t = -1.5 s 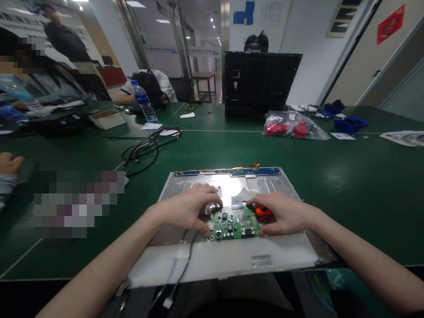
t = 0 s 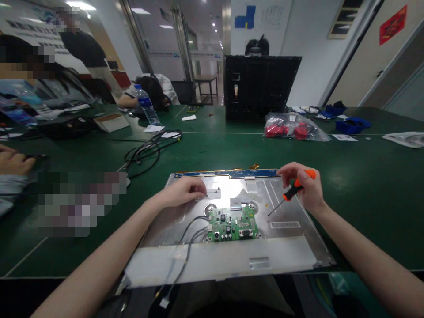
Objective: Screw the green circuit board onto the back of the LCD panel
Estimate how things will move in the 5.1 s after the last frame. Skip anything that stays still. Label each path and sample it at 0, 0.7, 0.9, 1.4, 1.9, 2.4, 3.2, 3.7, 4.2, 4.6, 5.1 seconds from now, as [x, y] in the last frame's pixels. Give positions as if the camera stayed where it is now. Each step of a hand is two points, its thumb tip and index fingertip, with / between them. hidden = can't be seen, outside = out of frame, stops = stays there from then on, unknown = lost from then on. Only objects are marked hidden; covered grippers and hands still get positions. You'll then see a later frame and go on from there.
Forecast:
orange and black screwdriver: [295, 186] [272, 190] [272, 190] [271, 189] [267, 176] [232, 161] [215, 176] [214, 179] [213, 180] stops
small screw: [207, 195] [213, 209] [214, 210] [214, 211] [214, 211] [213, 212] [213, 212] hidden hidden hidden hidden
left hand: [206, 196]/[203, 198] [213, 212]/[211, 214] stops
right hand: [296, 168]/[278, 177] [271, 166]/[263, 184] [271, 167]/[263, 184] [272, 167]/[263, 183] [271, 161]/[265, 174] [218, 172]/[225, 168] [212, 187]/[211, 159] [212, 190]/[210, 163] [211, 192]/[208, 164] [215, 192]/[204, 167] [212, 192]/[198, 171]

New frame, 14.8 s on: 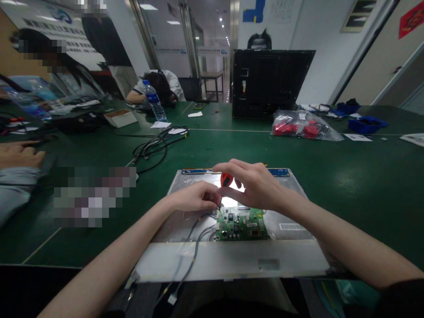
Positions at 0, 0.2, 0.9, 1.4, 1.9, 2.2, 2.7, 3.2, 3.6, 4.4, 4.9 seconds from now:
right hand: [219, 188]/[213, 174] [225, 185]/[212, 167] [220, 188]/[210, 171] [223, 183]/[210, 165] [224, 182]/[208, 162] [224, 183]/[209, 164] [220, 185]/[208, 168] [224, 183]/[210, 166] [223, 183]/[209, 165] [223, 181]/[212, 166] [227, 180]/[211, 162]

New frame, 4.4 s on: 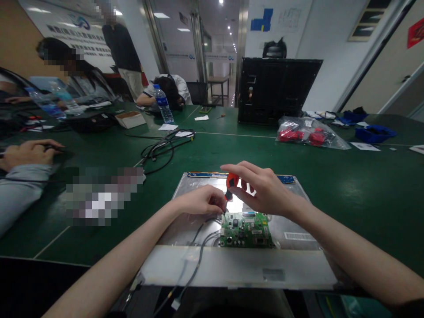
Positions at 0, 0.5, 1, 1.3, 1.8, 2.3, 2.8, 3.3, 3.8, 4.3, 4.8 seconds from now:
right hand: [232, 187]/[221, 172] [235, 186]/[221, 168] [234, 187]/[220, 167] [230, 189]/[220, 172] [236, 185]/[220, 163] [233, 187]/[222, 169] [235, 185]/[222, 168] [235, 186]/[221, 166] [233, 187]/[221, 172] [229, 192]/[221, 178] [233, 187]/[221, 173]

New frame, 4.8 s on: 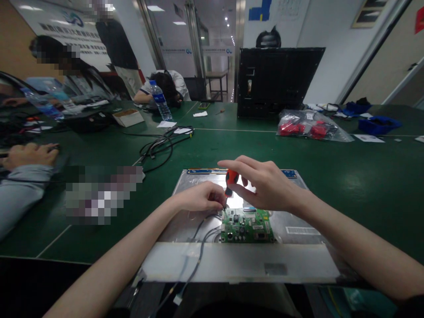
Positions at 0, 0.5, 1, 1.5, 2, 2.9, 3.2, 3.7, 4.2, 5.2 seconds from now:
right hand: [232, 183]/[219, 168] [232, 188]/[216, 168] [228, 190]/[216, 171] [228, 187]/[220, 173] [233, 185]/[219, 169] [226, 189]/[216, 170] [227, 189]/[217, 170] [225, 188]/[217, 175] [228, 188]/[218, 177] [226, 189]/[220, 183]

